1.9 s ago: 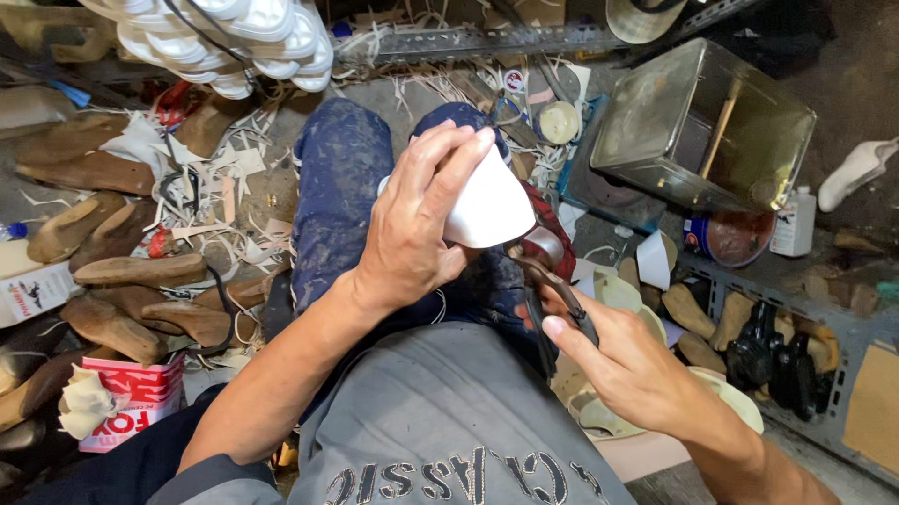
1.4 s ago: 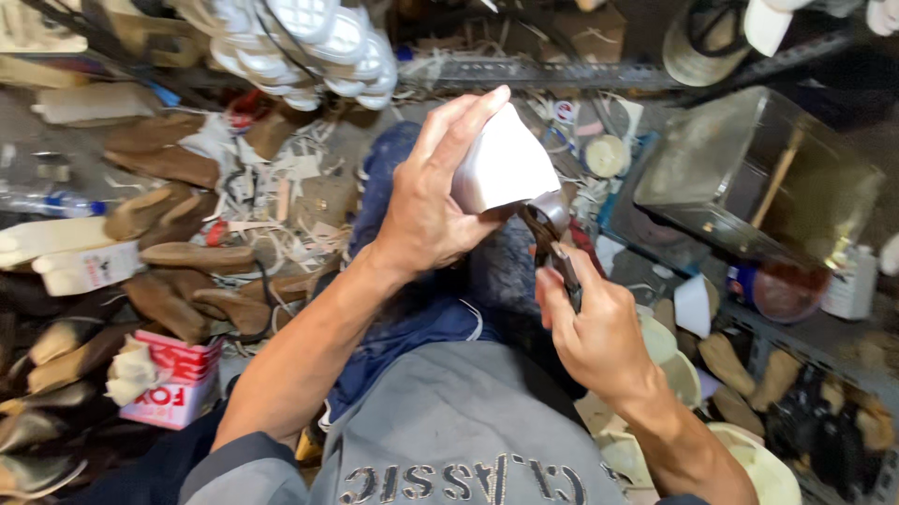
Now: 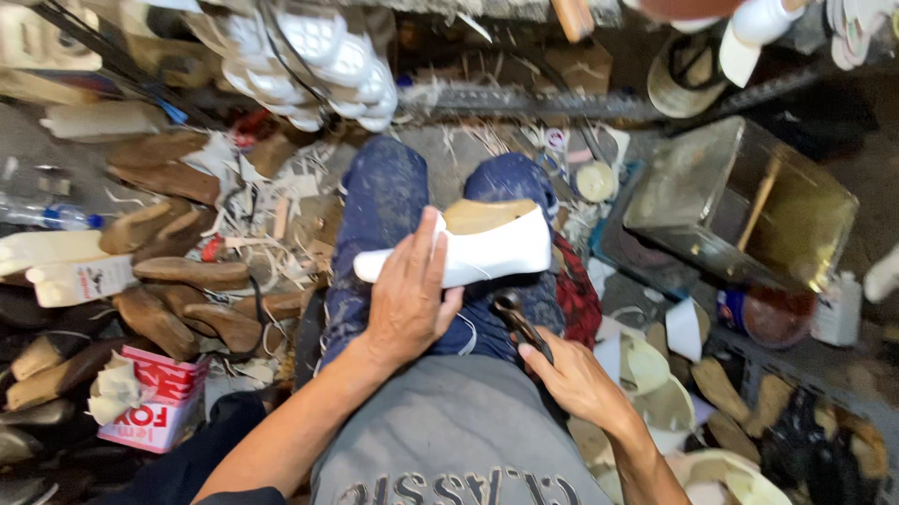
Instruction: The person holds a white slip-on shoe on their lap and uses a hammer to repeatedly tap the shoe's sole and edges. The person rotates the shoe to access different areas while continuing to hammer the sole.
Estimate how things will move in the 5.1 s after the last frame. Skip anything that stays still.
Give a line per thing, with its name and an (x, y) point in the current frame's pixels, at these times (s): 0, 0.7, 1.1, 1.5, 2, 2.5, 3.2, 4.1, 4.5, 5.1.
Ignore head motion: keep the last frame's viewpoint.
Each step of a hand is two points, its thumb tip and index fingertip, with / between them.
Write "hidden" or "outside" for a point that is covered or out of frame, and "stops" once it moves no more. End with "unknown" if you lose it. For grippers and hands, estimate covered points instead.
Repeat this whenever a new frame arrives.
white slip-on shoe on a wooden last: (466, 248) (492, 290) (478, 308) (476, 313) (469, 311) (467, 318) (454, 212) (503, 220) (481, 203) (476, 202)
dark metal lasting pliers: (523, 330) (602, 321) (575, 346) (565, 348) (549, 328) (569, 316) (527, 313) (549, 292) (517, 256) (515, 271)
left hand: (455, 277)/(444, 236) (470, 318)/(491, 238) (477, 370)/(428, 272) (471, 338)/(469, 281) (468, 341)/(452, 275) (477, 356)/(369, 298) (452, 113)/(462, 133) (527, 155)/(538, 128) (495, 134)/(508, 105) (499, 224)/(472, 144)
right hand: (523, 347)/(529, 353) (537, 324)/(556, 307) (484, 294)/(473, 278) (516, 345)/(516, 304) (507, 349)/(505, 291) (551, 307)/(545, 286) (519, 321)/(502, 291) (538, 321)/(537, 339) (514, 278)/(512, 287) (505, 290)/(511, 325)

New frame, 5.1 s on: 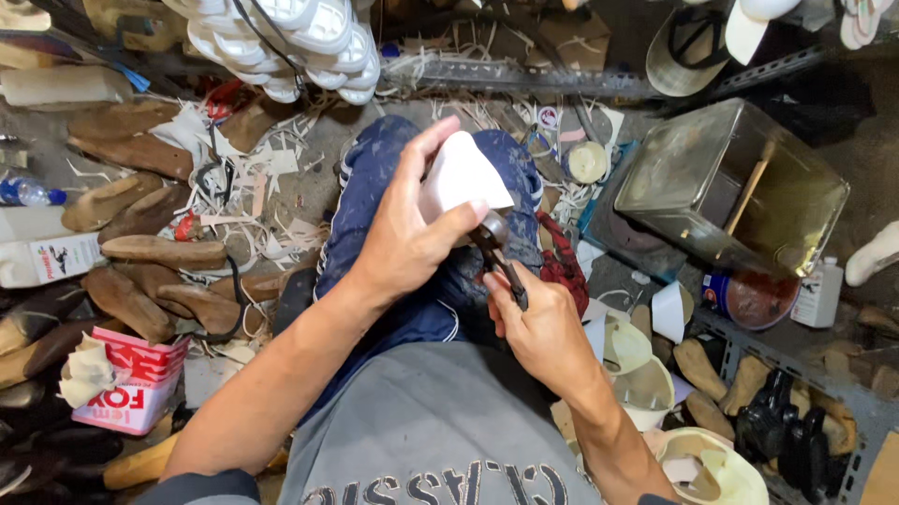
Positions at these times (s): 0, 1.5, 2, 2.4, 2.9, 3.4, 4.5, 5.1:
white slip-on shoe on a wooden last: (459, 185) (442, 261) (443, 202) (432, 244) (436, 249) (425, 186) (434, 177) (439, 176)
dark metal lasting pliers: (499, 261) (482, 216) (497, 349) (497, 349) (497, 349) (498, 334) (463, 250) (462, 242)
left hand: (483, 209)/(456, 121) (474, 215)/(466, 153) (451, 239)/(472, 158) (433, 271)/(405, 209) (436, 279)/(414, 220) (413, 220)/(403, 159) (427, 204)/(431, 181) (431, 208)/(435, 185)
right hand: (489, 279)/(494, 316) (513, 239)/(516, 174) (528, 337)/(531, 302) (565, 288)/(574, 251) (560, 271)/(564, 238) (514, 341)/(518, 324) (475, 267)/(480, 239) (478, 263)/(485, 240)

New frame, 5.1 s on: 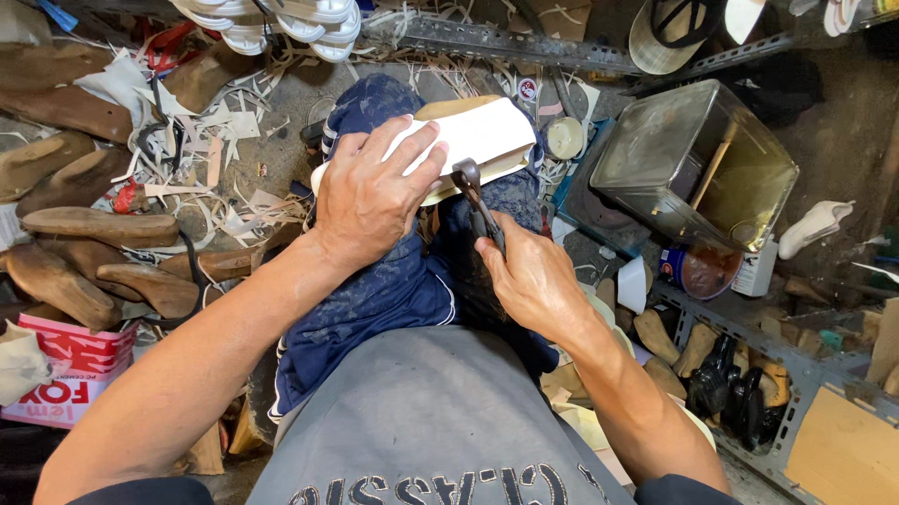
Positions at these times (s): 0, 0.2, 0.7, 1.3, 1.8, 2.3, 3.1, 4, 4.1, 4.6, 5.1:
white slip-on shoe on a wooden last: (447, 144) (445, 142) (449, 127) (458, 134) (468, 155) (471, 144) (449, 150) (484, 156) (485, 159) (456, 160) (463, 163)
dark metal lasting pliers: (480, 217) (478, 215) (486, 190) (486, 202) (492, 236) (527, 232) (536, 232) (556, 206) (550, 213) (544, 214) (553, 171)
left hand: (438, 180)/(442, 154) (439, 178)/(443, 154) (441, 150)/(448, 120) (441, 166)/(453, 119) (471, 186)/(467, 114) (476, 153)/(469, 90) (460, 180)/(473, 111) (471, 194)/(511, 119) (471, 195)/(508, 120) (522, 152)/(517, 90) (505, 137)/(511, 79)
right hand: (486, 239)/(488, 215) (484, 241)/(488, 217) (493, 218)/(500, 192) (487, 230)/(490, 208) (491, 251)/(499, 243) (510, 247)/(533, 186) (516, 230)/(543, 194) (547, 225)/(552, 211) (543, 228)/(547, 214) (537, 225)/(541, 219) (543, 201)/(557, 153)

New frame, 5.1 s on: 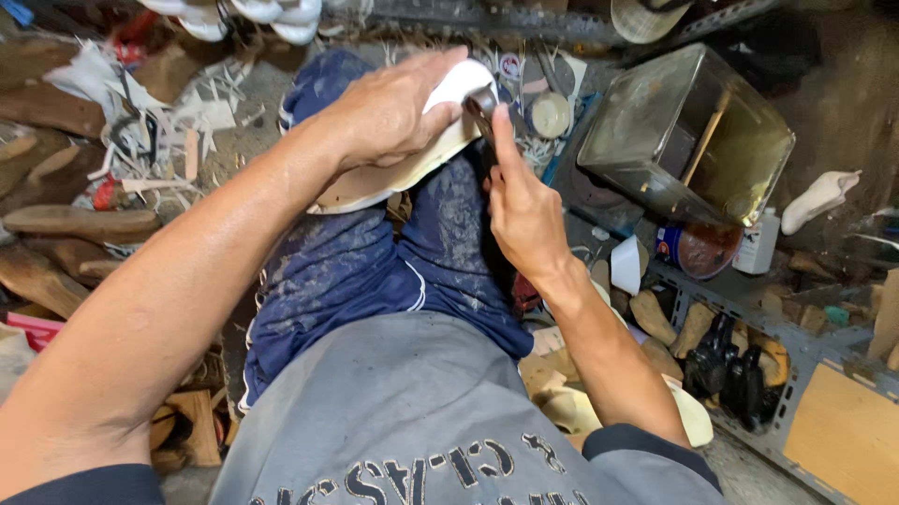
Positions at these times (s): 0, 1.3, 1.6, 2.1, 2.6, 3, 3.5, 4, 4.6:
white slip-on shoe on a wooden last: (419, 140) (393, 137) (389, 146) (382, 155) (377, 158) (378, 146) (354, 165) (359, 176) (375, 171)
dark metal lasting pliers: (490, 140) (507, 267) (449, 242) (442, 216) (429, 238) (525, 290) (417, 244) (414, 256) (428, 263)
left hand: (459, 111)/(465, 48) (369, 157)/(373, 108) (361, 195)/(343, 121) (351, 196)/(346, 145) (346, 192)/(342, 145) (356, 170)/(358, 135) (340, 205)/(318, 153) (336, 229)/(333, 191) (326, 206)/(330, 167)
right hand: (504, 177)/(507, 123) (513, 233)/(478, 223) (435, 258)/(430, 262) (455, 233)/(457, 212) (431, 270)/(425, 270) (532, 306)/(486, 258) (426, 266)/(418, 228) (437, 284)/(432, 254) (430, 281)/(432, 269)

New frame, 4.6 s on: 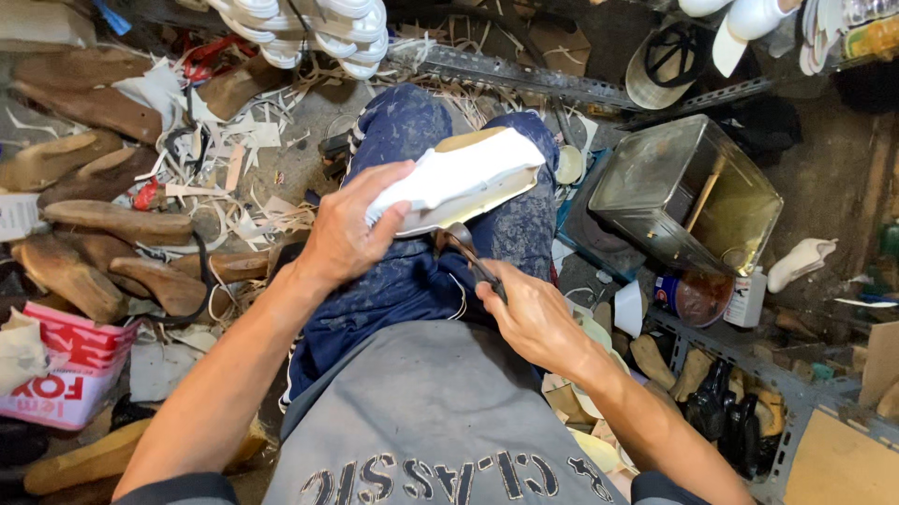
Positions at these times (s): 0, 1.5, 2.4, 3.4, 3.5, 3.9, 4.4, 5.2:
white slip-on shoe on a wooden last: (452, 180) (480, 188) (485, 192) (486, 179) (480, 182) (488, 186) (485, 178) (495, 181)
dark metal lasting pliers: (480, 269) (491, 258) (494, 262) (507, 249) (504, 281) (499, 254) (501, 238) (526, 233)
left hand: (406, 206)/(414, 173) (451, 221)/(454, 177) (447, 222)/(454, 184) (463, 217)/(457, 168) (460, 215)/(455, 166) (457, 214)/(460, 168) (450, 205)/(460, 161) (476, 211)/(471, 162)
right hand: (484, 284)/(481, 276) (505, 272)/(510, 260) (496, 270)/(503, 263) (513, 271)/(512, 266) (511, 295)/(512, 304) (505, 268)/(500, 265) (502, 252)/(505, 239) (563, 248)/(552, 243)

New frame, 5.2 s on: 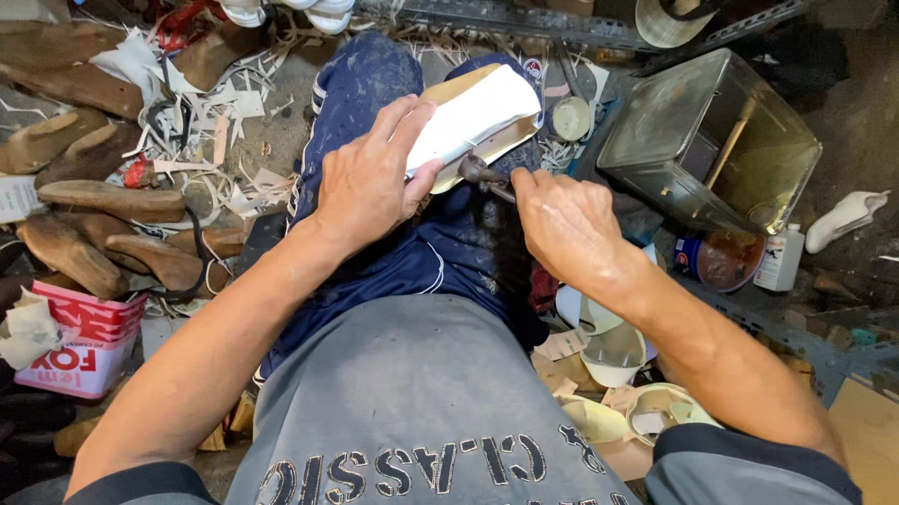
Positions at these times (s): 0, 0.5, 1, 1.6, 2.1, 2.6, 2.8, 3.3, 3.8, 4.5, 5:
white slip-on shoe on a wooden last: (457, 129) (460, 127) (467, 139) (430, 136) (433, 134) (439, 143) (441, 142) (442, 137) (444, 139) (447, 126) (453, 134)
dark metal lasting pliers: (503, 189) (502, 191) (504, 219) (493, 295) stops
cobbler's hammer with a wooden handle: hidden hidden hidden outside (508, 62) (488, 56) (490, 83) (509, 135) (486, 133) (505, 216) (553, 227)
left hand: (437, 164)/(428, 108) (438, 165)/(428, 105) (469, 168)/(447, 92) (419, 130)/(423, 124) (428, 128)/(417, 134) (436, 131)/(428, 143) (437, 132)/(428, 135) (459, 149)/(427, 123) (465, 181)/(435, 131) (469, 206)/(430, 119) (439, 226)/(404, 121)
right hand: (544, 204)/(531, 198) (508, 205)/(522, 191) (506, 233)/(520, 228) outside (472, 65)/(487, 91) (442, 49)/(441, 63) (445, 87)/(450, 87) (435, 129)/(442, 114) (411, 126)/(413, 124) (460, 204)/(458, 177) (487, 213)/(482, 205)

